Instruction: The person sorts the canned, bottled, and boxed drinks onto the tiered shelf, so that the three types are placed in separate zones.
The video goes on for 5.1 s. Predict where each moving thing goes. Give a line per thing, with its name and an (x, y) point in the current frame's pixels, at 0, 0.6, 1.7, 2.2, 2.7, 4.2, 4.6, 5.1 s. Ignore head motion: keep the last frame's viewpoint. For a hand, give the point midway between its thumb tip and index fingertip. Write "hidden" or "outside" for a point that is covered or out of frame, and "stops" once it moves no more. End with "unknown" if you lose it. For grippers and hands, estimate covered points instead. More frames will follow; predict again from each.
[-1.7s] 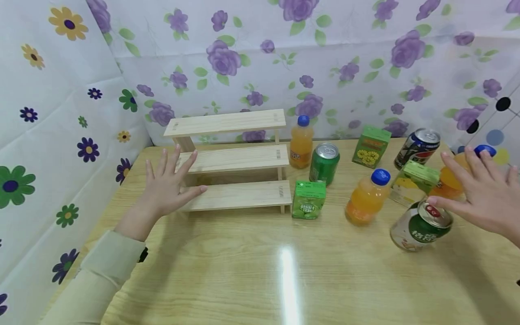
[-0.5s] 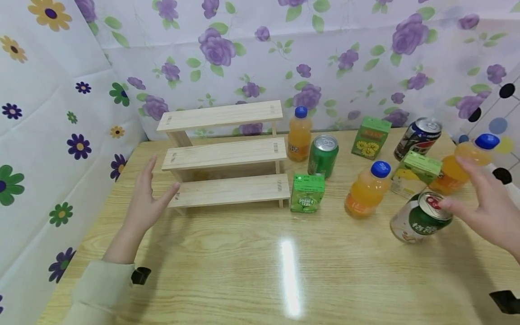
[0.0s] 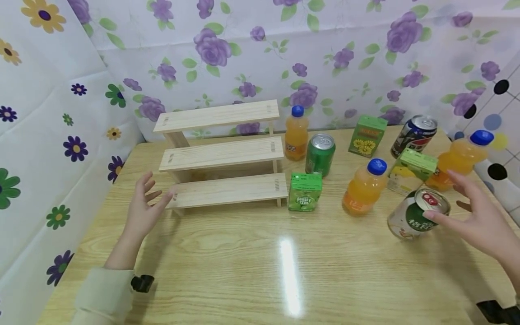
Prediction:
green and white kvass can: (418, 214) (418, 214) (422, 217) (438, 211) (452, 186) (280, 93) (231, 91) (196, 91)
left hand: (161, 181) (167, 192) (171, 197) (169, 200) (168, 202) (169, 203) (169, 204) (173, 203)
right hand: (428, 188) (416, 201) (416, 205) (434, 195) (448, 166) (268, 82) (220, 79) (188, 79)

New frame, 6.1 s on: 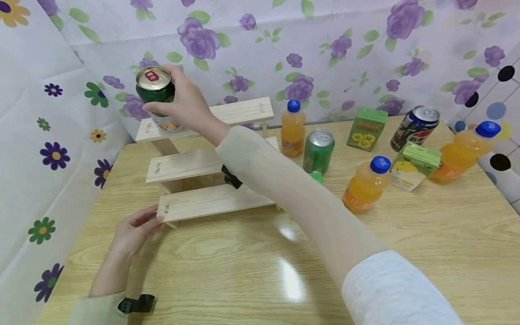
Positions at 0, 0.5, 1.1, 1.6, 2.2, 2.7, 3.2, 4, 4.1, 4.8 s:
right hand: (152, 89) (148, 88) (165, 71) (200, 71) (268, 113) (290, 147) (302, 168) (308, 180) (309, 179) (317, 158)

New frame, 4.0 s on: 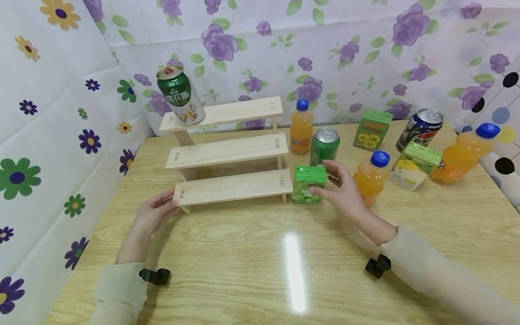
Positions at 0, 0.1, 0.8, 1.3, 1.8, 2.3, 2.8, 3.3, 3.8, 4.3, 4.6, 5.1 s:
green soda can: (324, 146) (324, 146) (324, 146) (324, 146) (324, 146) (325, 148) (323, 144) (321, 131) (305, 99) (268, 80) (243, 82) (223, 87)
right hand: (312, 174) (314, 173) (322, 154) (327, 137) (324, 137) (320, 140) (318, 135) (315, 118) (298, 86) (262, 66) (238, 68) (215, 73)

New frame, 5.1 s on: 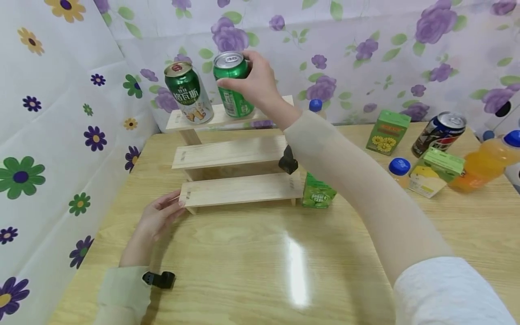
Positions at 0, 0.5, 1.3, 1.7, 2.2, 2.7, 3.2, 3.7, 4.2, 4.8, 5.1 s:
right hand: (226, 70) (218, 74) (229, 76) (253, 71) (317, 52) (397, 47) (439, 70) (445, 92) (445, 108) (440, 124) (438, 126)

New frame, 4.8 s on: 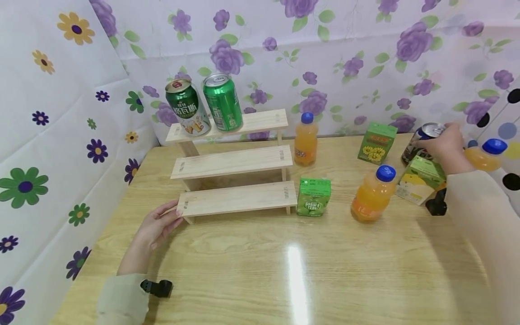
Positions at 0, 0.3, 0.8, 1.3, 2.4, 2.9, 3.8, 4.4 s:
dark blue Pepsi can: (421, 144) (421, 144) (418, 146) (418, 147) (425, 138) (433, 120) (398, 89) (350, 79)
right hand: (424, 133) (422, 136) (416, 137) (415, 137) (418, 126) (423, 104) (392, 71) (344, 62)

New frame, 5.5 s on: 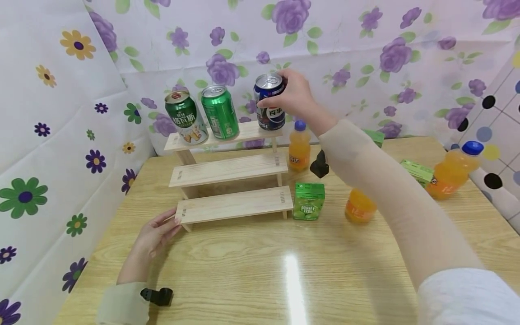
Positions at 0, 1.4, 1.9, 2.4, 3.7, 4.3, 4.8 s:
dark blue Pepsi can: (270, 102) (256, 106) stops
right hand: (264, 92) (248, 95) (253, 90) (275, 88) (308, 150) (340, 161) (360, 170)

